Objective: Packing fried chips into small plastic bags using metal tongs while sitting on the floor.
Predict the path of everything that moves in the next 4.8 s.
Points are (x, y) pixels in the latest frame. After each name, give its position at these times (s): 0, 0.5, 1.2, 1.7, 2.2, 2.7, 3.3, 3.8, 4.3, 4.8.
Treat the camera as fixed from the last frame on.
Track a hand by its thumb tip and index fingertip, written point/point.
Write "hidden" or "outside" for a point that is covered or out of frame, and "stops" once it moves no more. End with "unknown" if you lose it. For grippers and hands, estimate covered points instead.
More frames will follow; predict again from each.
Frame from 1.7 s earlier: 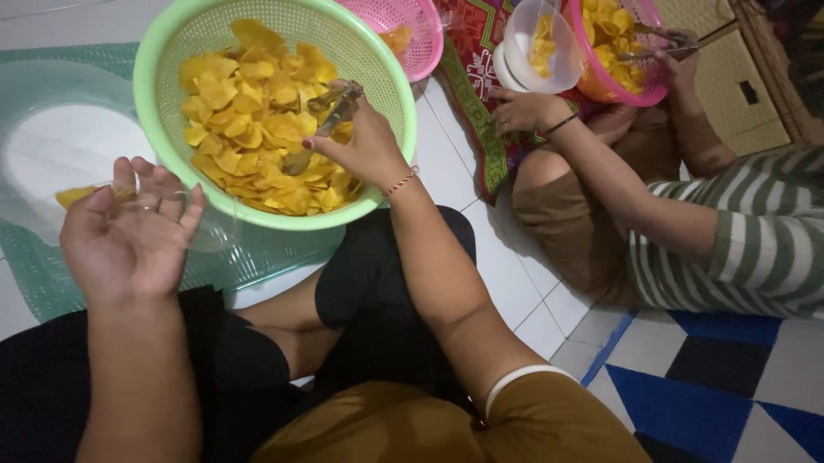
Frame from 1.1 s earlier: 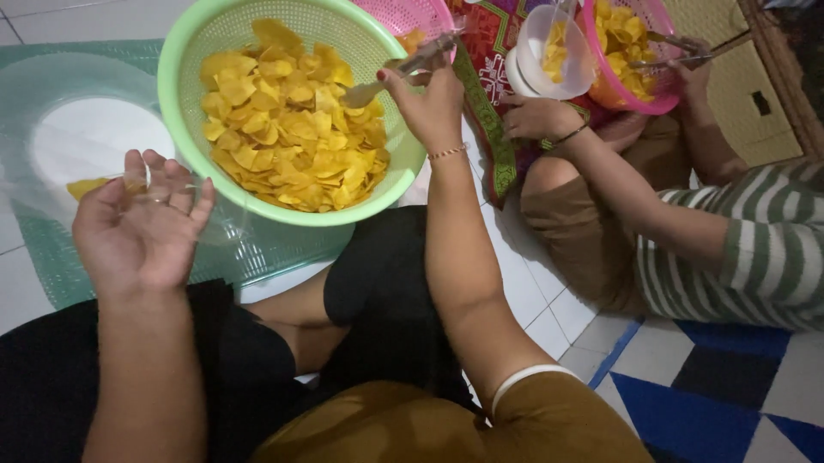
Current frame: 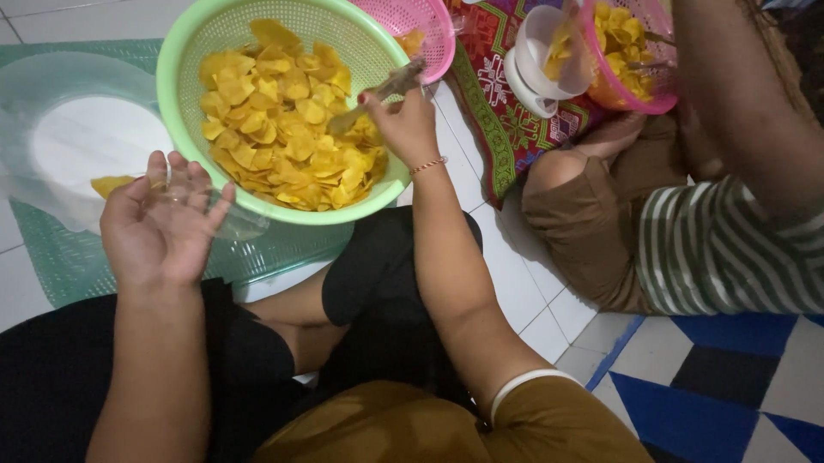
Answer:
metal tongs: (379, 94) (343, 115) (363, 97) (359, 93) (364, 91) (362, 91) (351, 98) (284, 184) (249, 224) (308, 133)
small clear plastic bag: (175, 201) (174, 202) (168, 202) (171, 201) (165, 201) (161, 203) (144, 200) (130, 205) (161, 203) (100, 202)
yellow fried chip: hidden hidden hidden hidden hidden hidden hidden (159, 210) (155, 196) (100, 196)
left hand: (147, 181)/(155, 153) (146, 184)/(153, 158) (136, 186)/(146, 159) (140, 186)/(150, 160) (134, 187)/(142, 161) (129, 187)/(138, 160) (105, 190)/(120, 156) (76, 193)/(98, 161) (127, 187)/(149, 152) (56, 192)/(71, 158)
right hand: (360, 97)/(388, 74) (342, 115)/(346, 101) (352, 107)/(358, 85) (346, 105)/(356, 80) (349, 95)/(355, 79) (347, 100)/(357, 81) (333, 107)/(340, 89) (277, 210)/(278, 172) (234, 240)/(243, 222) (289, 160)/(298, 109)

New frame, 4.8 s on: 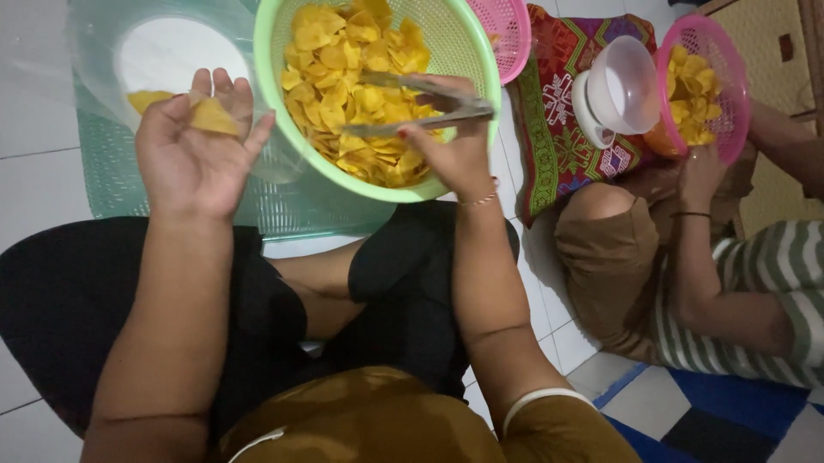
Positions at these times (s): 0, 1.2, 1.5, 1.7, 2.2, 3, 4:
metal tongs: (422, 105) (474, 80) (464, 74) (467, 76) (475, 81) (369, 169) (358, 180)
small clear plastic bag: (212, 123) (222, 125) (227, 125) (228, 126) (229, 127) (234, 130) (232, 120)
yellow fried chip: (214, 117) (222, 120) (227, 121) (228, 123) (229, 122) (230, 116) (193, 91)
yellow fried chip: hidden hidden hidden hidden hidden (267, 154) (242, 117)
left hand: (181, 103)/(196, 73) (194, 105)/(208, 75) (199, 107)/(214, 77) (200, 106)/(215, 78) (199, 106)/(215, 77) (206, 106)/(226, 76) (221, 111)/(244, 88)
right hand: (395, 128)/(422, 79) (465, 75)/(479, 67) (469, 62)/(472, 72) (476, 63)/(470, 74) (481, 71)/(482, 71) (347, 192)/(357, 160) (335, 193)/(356, 168)

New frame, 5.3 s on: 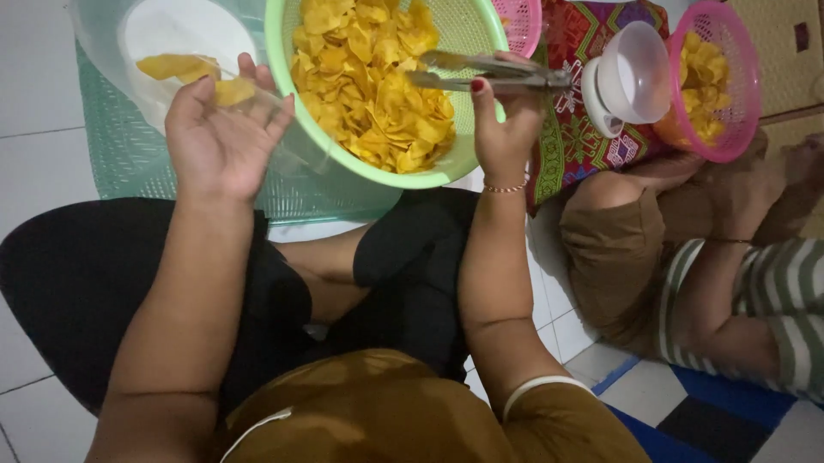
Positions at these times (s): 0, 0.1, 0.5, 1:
metal tongs: (489, 73) (471, 81) (454, 78) (460, 60)
yellow fried chip: (233, 91) (233, 92) (238, 92) (251, 96)
left hand: (209, 87)/(212, 73) (211, 87)/(211, 74) (215, 86)/(218, 79) (232, 103)/(227, 59)
right hand: (470, 79)/(495, 52) (456, 83)/(477, 60) (444, 78)/(459, 65) (456, 60)/(463, 66)

